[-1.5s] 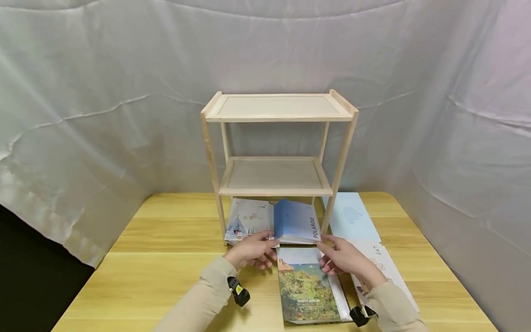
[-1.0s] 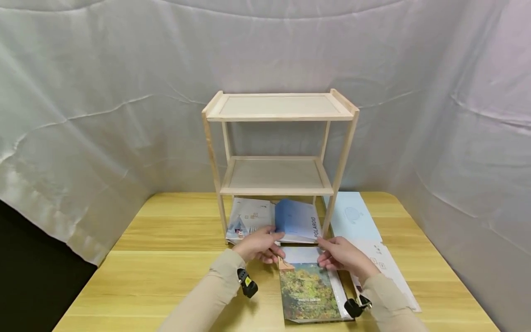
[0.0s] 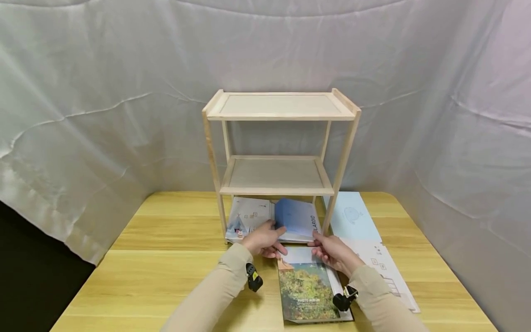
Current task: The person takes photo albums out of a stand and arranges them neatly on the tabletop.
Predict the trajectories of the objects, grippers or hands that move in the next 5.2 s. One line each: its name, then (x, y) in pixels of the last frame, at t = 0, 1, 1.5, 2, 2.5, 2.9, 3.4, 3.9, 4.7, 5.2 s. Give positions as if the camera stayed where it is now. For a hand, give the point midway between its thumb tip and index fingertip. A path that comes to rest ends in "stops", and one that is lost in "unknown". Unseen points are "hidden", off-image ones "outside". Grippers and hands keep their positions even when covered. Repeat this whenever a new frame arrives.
blue Polaroid photo album: (298, 219) (297, 217) (297, 219) (296, 221) (296, 220) (294, 220) (286, 221) (281, 226) (272, 237) (266, 247)
left hand: (280, 223) (280, 222) (282, 229) (285, 234) (284, 234) (280, 232) (270, 234) (262, 237) (255, 259) (247, 273)
right hand: (311, 238) (309, 233) (309, 234) (309, 237) (308, 238) (306, 239) (298, 241) (294, 247) (285, 262) (279, 275)

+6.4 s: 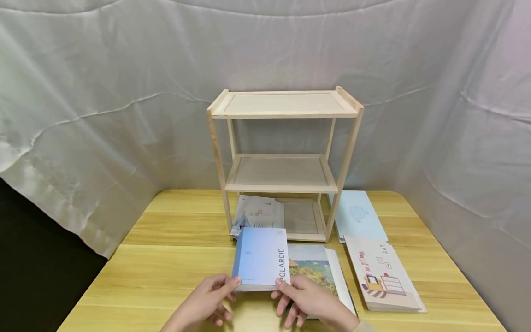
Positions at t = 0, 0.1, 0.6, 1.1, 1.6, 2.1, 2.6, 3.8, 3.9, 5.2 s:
blue Polaroid photo album: (261, 258) (261, 259) (257, 263) (252, 268) (249, 273) (246, 280) (244, 281) (243, 277) stops
left hand: (240, 287) (238, 288) (234, 293) (231, 298) (226, 304) (222, 309) (220, 313) (223, 306) (223, 305) (213, 288)
right hand: (274, 290) (273, 291) (270, 297) (267, 306) (264, 312) (262, 318) (263, 320) (256, 312) (257, 311) (259, 305)

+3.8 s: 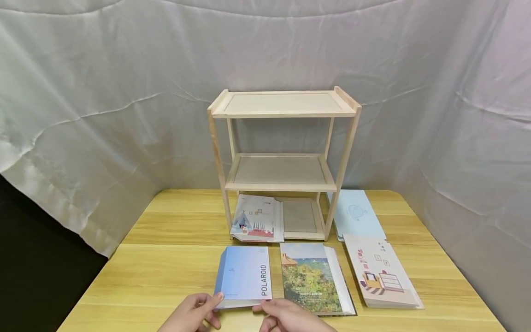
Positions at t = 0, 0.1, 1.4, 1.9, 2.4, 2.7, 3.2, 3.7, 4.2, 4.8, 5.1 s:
left hand: (223, 304) (223, 303) (213, 286) (216, 270) (223, 253) (226, 246) (232, 237) (237, 235) (237, 235) stops
right hand: (256, 309) (256, 309) (259, 302) (272, 276) (279, 257) (284, 245) (286, 236) (284, 234) (282, 237) stops

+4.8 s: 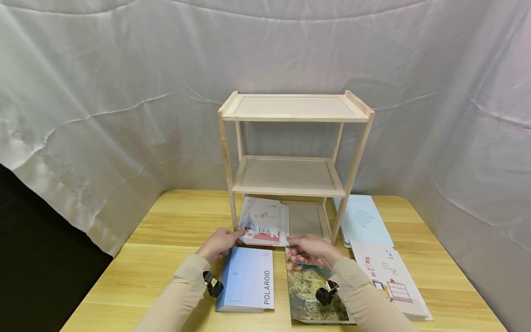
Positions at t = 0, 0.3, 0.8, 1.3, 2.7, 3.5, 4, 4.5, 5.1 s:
white album with tent illustration: (264, 221) (264, 222) (264, 221) (268, 221) (267, 231) (261, 244) (259, 252) (244, 256) (218, 260)
left hand: (245, 238) (246, 239) (248, 237) (251, 237) (250, 257) (245, 275) (244, 284) (231, 292) (206, 294)
right hand: (286, 244) (286, 242) (287, 242) (286, 240) (289, 263) (285, 280) (285, 289) (275, 290) (250, 294)

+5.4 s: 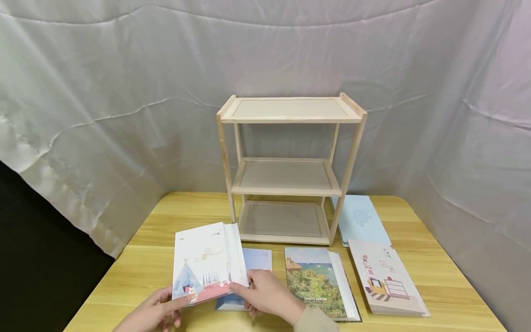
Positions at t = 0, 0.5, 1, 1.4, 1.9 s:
white album with tent illustration: (208, 263) (197, 262) (193, 255) (193, 247) hidden
left hand: (196, 295) (184, 292) (177, 280) (178, 269) unknown
right hand: (240, 291) (228, 288) (221, 280) (213, 278) unknown

